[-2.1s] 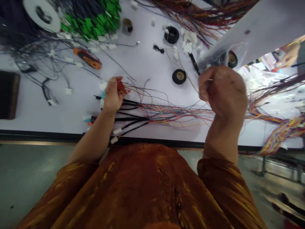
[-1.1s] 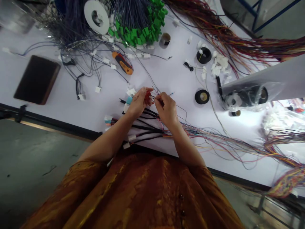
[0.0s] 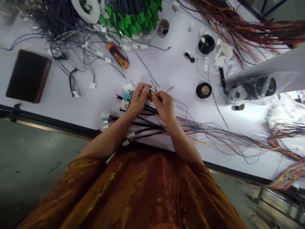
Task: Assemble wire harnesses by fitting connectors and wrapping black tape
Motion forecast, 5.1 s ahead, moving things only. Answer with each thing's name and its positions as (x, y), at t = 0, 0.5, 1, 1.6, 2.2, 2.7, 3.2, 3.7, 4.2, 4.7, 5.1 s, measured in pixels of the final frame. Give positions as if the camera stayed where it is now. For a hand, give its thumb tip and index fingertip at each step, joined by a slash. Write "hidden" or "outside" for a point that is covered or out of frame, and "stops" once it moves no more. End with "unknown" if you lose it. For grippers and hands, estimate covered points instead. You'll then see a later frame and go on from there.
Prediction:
red connector housing: (149, 95) (151, 96) (150, 98) (148, 96) (148, 96) (139, 91) (141, 90) (139, 90) (139, 89) (140, 90) (141, 90)
left hand: (149, 85)/(152, 89) (152, 86)/(153, 90) (149, 85)/(152, 95) (143, 81)/(151, 95) (147, 87)/(151, 97) (130, 73)/(142, 90) (137, 72)/(142, 91) (133, 73)/(141, 89) (126, 73)/(142, 88) (131, 75)/(143, 88) (133, 76)/(143, 88)
right hand: (153, 95)/(154, 102) (153, 96)/(153, 101) (153, 97)/(153, 101) (154, 101)/(153, 106) (150, 100)/(149, 103) (200, 113)/(193, 114) (202, 135)/(200, 134) (211, 135)/(207, 137) (213, 134)/(213, 136) (237, 147)/(235, 157) (283, 158)/(272, 168)

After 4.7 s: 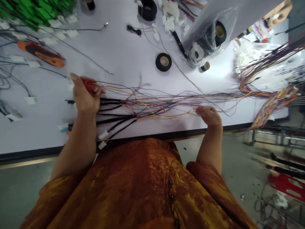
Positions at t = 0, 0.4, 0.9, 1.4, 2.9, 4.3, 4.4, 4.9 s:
multicolored wire harness: (157, 106) (155, 108) (144, 107) (149, 104) (149, 102) (150, 105) (154, 103) (154, 102)
red connector housing: (89, 85) (91, 85) (100, 87) (94, 87) (92, 88) (75, 91) (63, 92) (65, 94)
left hand: (64, 71)/(90, 82) (70, 72)/(91, 81) (91, 74)/(99, 85) (82, 70)/(94, 79) (78, 69)/(96, 80) (88, 88)/(78, 85) (83, 89)/(73, 86) (81, 92)/(67, 86)
right hand: (207, 104)/(211, 114) (245, 97)/(239, 110) (57, 72)/(72, 78) (94, 69)/(91, 70) (101, 87)/(104, 93) (105, 94)/(107, 96) (114, 96)/(116, 98) (166, 61)/(170, 63)

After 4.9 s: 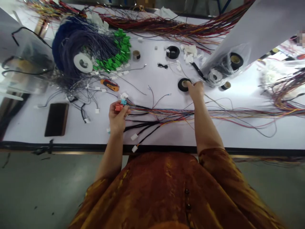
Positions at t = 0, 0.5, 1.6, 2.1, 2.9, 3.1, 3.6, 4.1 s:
multicolored wire harness: (176, 115) (163, 117) (163, 116) (168, 115) (177, 115) stops
red connector housing: (119, 107) (121, 105) (119, 105) (119, 101) (125, 105) (123, 100) (124, 96) (122, 92)
black tape roll: (184, 85) (142, 104) (141, 102) (132, 111) (140, 100) (151, 99) (144, 98) (143, 107)
left hand: (128, 106)/(120, 103) (130, 106)/(123, 101) (128, 105)/(123, 103) (130, 102)/(123, 100) (135, 106)/(127, 101) (131, 103)/(127, 98) (142, 99)/(142, 102) (140, 92)/(141, 100)
right hand: (187, 84)/(190, 85) (141, 100)/(139, 96) (138, 95)/(140, 97) (133, 118)/(134, 110) (141, 97)/(140, 95) (152, 97)/(152, 93) (148, 113)/(149, 105) (153, 123)/(151, 118)

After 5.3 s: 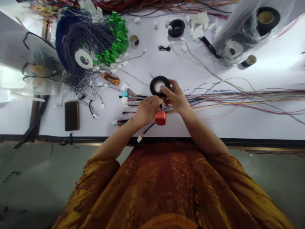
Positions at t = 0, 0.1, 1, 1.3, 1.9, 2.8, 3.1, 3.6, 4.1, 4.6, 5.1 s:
multicolored wire harness: (193, 101) (194, 101) (184, 102) (176, 99) (177, 107) (180, 106) (180, 106) (180, 106) (184, 106) (177, 104) (176, 102)
red connector housing: (161, 118) (137, 111) (120, 88) (121, 101) (120, 97) (124, 107) (124, 107) hidden hidden hidden hidden
black tape roll: (160, 87) (161, 88) (179, 83) (184, 81) (193, 85) stops
white connectors with thin wires: (170, 27) (170, 27) (170, 27) (170, 27) (170, 27) (170, 27) (178, 52) (138, 76) (135, 90) (135, 94) (137, 94)
left hand: (163, 105)/(161, 105) (156, 98)/(157, 99) (150, 93)/(148, 97) (148, 98)/(149, 101) (126, 91)/(131, 98) (162, 83)/(162, 83) (171, 76)/(169, 77) (144, 71)/(142, 70) (135, 87)/(135, 90) (128, 85)/(133, 89) (130, 86)/(131, 93)
right hand: (161, 86)/(164, 83) (160, 83)/(161, 82) (142, 121)/(144, 126) (172, 80)/(179, 79) (149, 105)/(151, 109) (189, 68)/(192, 62) (190, 59)/(187, 61) (172, 90)/(169, 95) (149, 89)/(148, 89) (138, 83)/(138, 85) (136, 90)/(138, 93)

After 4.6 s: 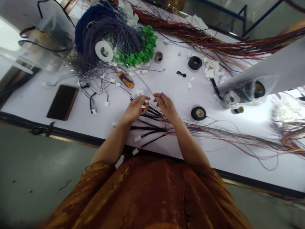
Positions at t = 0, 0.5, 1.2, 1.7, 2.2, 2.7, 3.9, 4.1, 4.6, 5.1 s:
left hand: (147, 96)/(149, 100) (149, 97)/(146, 103) (151, 98)/(148, 104) (152, 99)/(149, 104) (151, 101)/(149, 100) (151, 99)/(150, 102) (151, 103)/(151, 100) (150, 102)/(151, 100) (154, 104)/(154, 102) (148, 98)/(149, 101)
right hand: (157, 97)/(155, 98) (151, 102)/(152, 105) (152, 105)/(153, 109) (155, 102)/(154, 107) (160, 100)/(160, 105) (156, 98)/(154, 103) (156, 103)/(157, 108) (155, 103)/(157, 108) (156, 105)/(158, 109) (151, 102)/(152, 106)

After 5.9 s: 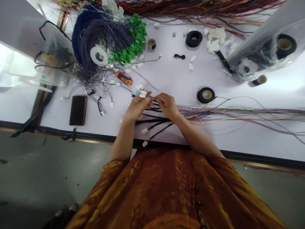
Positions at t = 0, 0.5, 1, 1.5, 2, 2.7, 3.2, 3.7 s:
multicolored wire harness: (190, 115) (188, 114) (190, 117) (195, 115) (191, 114) (191, 114) (199, 114) hidden
black tape roll: (206, 95) (206, 95) (203, 95) (171, 85) (165, 85) (166, 93) (165, 89) (164, 91)
white connectors with thin wires: (143, 94) (134, 103) (139, 93) (142, 87) (143, 86) (141, 85) (152, 93) hidden
left hand: (149, 97)/(150, 94) (145, 101)/(145, 104) (152, 94)/(150, 97) (154, 91)/(153, 94) (156, 90)/(153, 92) (154, 87)/(150, 94) (162, 95)/(158, 94) unknown
right hand: (156, 97)/(155, 103) (148, 104)/(148, 108) (208, 94)/(212, 90) (170, 84)/(172, 77) (162, 80)/(167, 76) (162, 93)/(168, 83) (166, 85)/(164, 86) (166, 86)/(167, 85)

